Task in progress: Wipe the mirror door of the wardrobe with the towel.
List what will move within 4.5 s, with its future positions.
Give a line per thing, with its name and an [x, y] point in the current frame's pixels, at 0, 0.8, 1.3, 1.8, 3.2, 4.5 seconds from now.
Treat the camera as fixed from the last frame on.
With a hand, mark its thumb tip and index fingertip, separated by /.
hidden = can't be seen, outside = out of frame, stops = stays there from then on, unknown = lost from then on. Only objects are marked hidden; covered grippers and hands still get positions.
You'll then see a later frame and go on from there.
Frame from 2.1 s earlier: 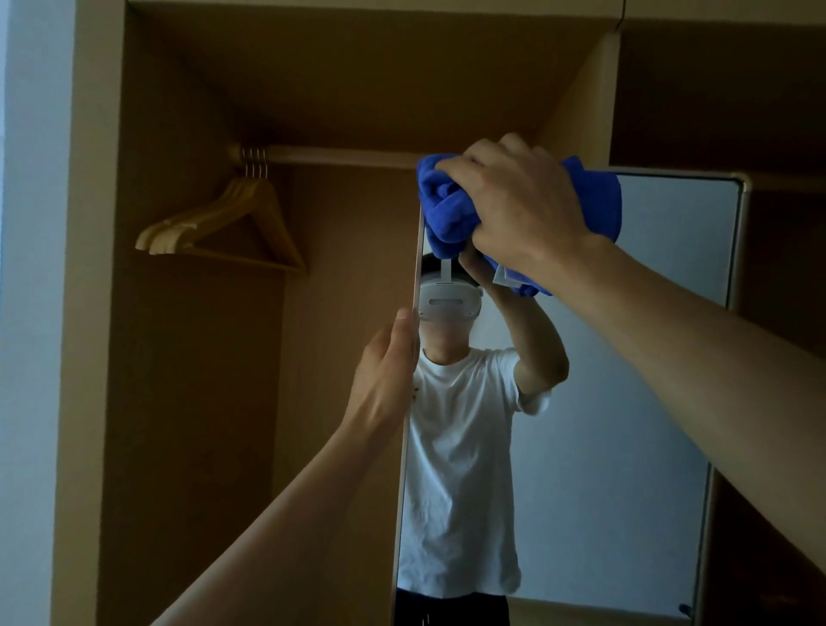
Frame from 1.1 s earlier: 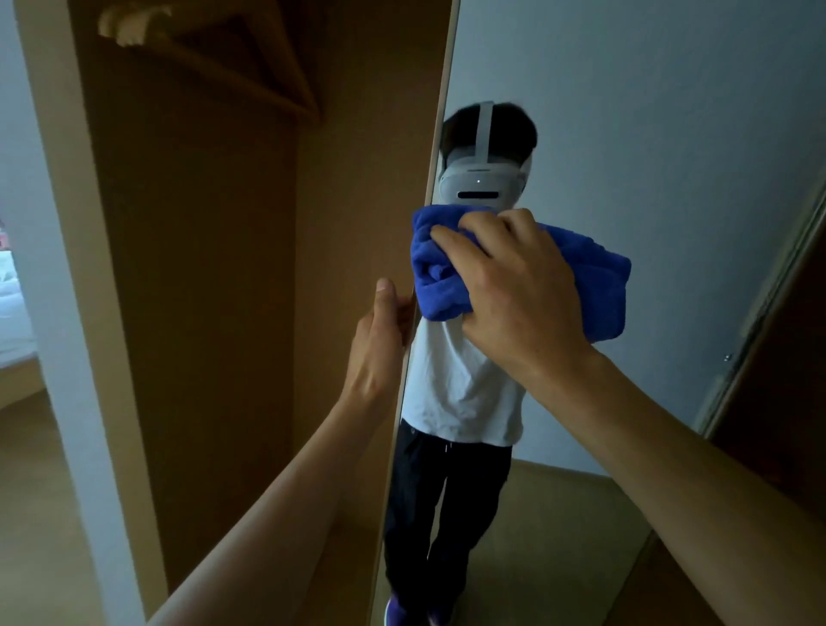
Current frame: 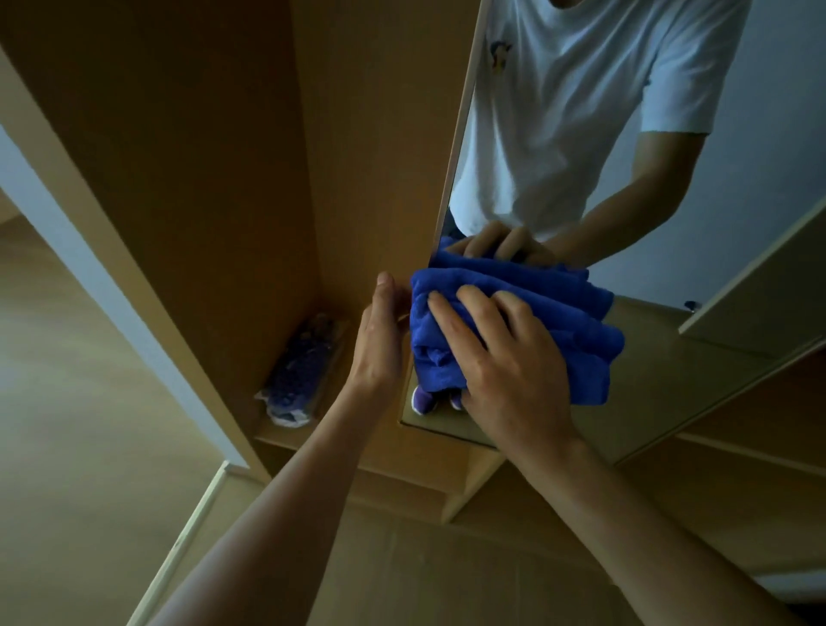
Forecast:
blue towel: [514, 337] [457, 463] [484, 445] [668, 265] hidden outside
left hand: [386, 275]/[441, 290] [382, 351]/[420, 368] [406, 285]/[451, 304] outside unknown
right hand: [465, 353]/[448, 293] [435, 476]/[414, 443] [454, 464]/[428, 414] [591, 315]/[573, 187] unknown

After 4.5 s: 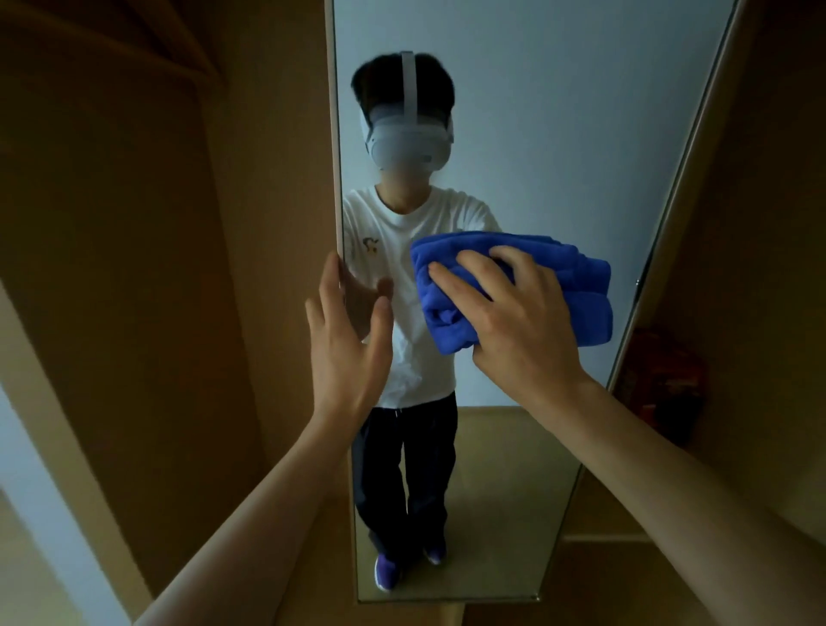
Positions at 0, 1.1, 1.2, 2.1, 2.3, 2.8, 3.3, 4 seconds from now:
blue towel: [512, 296] [477, 547] [475, 561] outside [486, 625] [528, 532] [618, 349] outside
left hand: [386, 300]/[334, 252] [383, 481]/[356, 458] [381, 495]/[355, 474] [385, 559]/[356, 523] [385, 560]/[353, 520] [456, 535]/[466, 486] [554, 374]/[540, 288] outside
right hand: [477, 307]/[445, 263] [452, 554]/[432, 524] [452, 569]/[432, 538] outside/[430, 612] outside/[439, 597] [486, 546]/[465, 488] [574, 369]/[538, 312] outside

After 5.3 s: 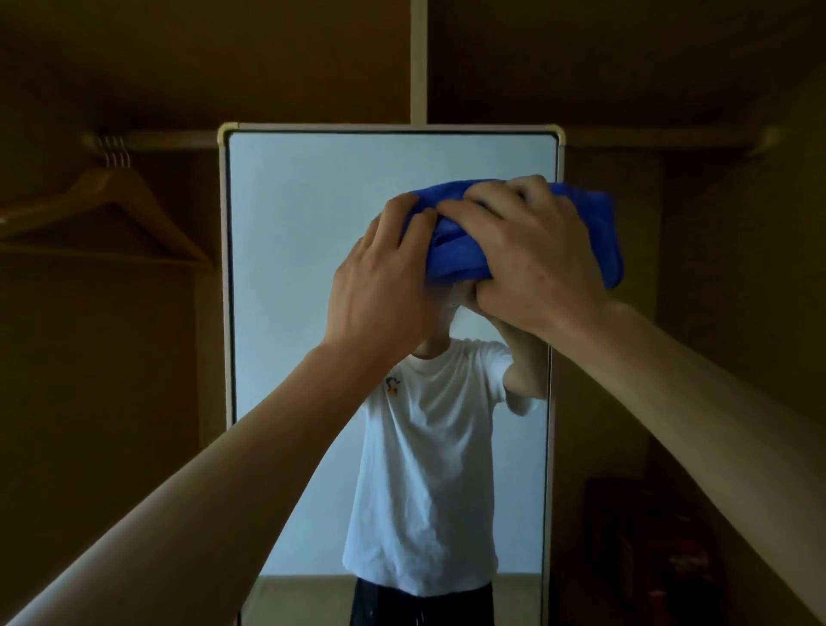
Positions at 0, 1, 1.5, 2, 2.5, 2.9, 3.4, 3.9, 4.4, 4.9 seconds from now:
blue towel: [514, 235] [497, 452] [491, 582] outside outside outside outside outside outside [592, 436]
left hand: [451, 272]/[429, 220] [431, 487]/[412, 431] [435, 622]/[409, 552] outside outside outside outside outside outside [506, 462]/[509, 389]
right hand: [469, 274]/[453, 206] [463, 479]/[448, 419] [455, 608]/[441, 544] outside outside outside outside outside outside [557, 460]/[537, 386]

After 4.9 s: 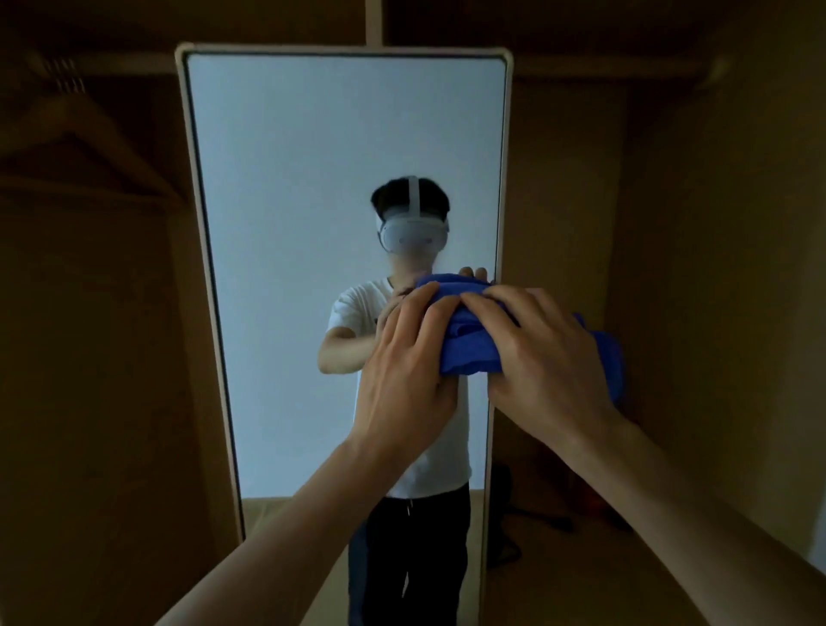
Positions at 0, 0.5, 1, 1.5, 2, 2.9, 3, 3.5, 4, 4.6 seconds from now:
blue towel: [516, 338] [535, 159] [527, 112] [515, 200] [506, 326] [497, 506] [497, 523] outside outside outside
left hand: [449, 362]/[452, 304] [468, 194]/[459, 113] [471, 139]/[455, 74] [452, 230]/[449, 175] [455, 350]/[445, 304] [458, 534]/[444, 481] [462, 555]/[445, 499] outside/[443, 608] outside outside
right hand: [490, 360]/[475, 301] [494, 178]/[483, 117] [493, 136]/[471, 79] [475, 226]/[468, 176] [477, 349]/[472, 300] [466, 524]/[466, 481] [468, 540]/[466, 498] outside/[465, 605] outside outside

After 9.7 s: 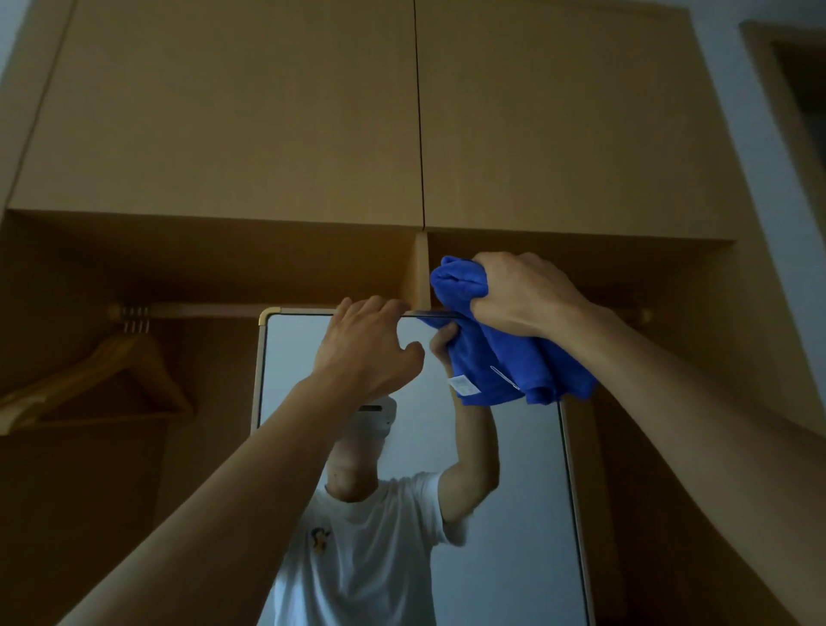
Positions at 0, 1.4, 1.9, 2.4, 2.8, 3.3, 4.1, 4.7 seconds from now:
blue towel: [511, 333] [381, 331] [340, 335] [317, 352] [307, 381] [302, 519] [292, 611] outside
left hand: [419, 340]/[405, 299] [298, 340]/[274, 297] [285, 376]/[281, 338] [266, 418]/[277, 410] [199, 443]/[264, 463] [166, 533]/[242, 540] [145, 624]/[231, 620] outside
right hand: [476, 301]/[475, 288] [348, 292]/[351, 273] [302, 300]/[300, 281] [284, 347]/[247, 308] [263, 396]/[237, 383] [251, 543]/[223, 527] outside outside

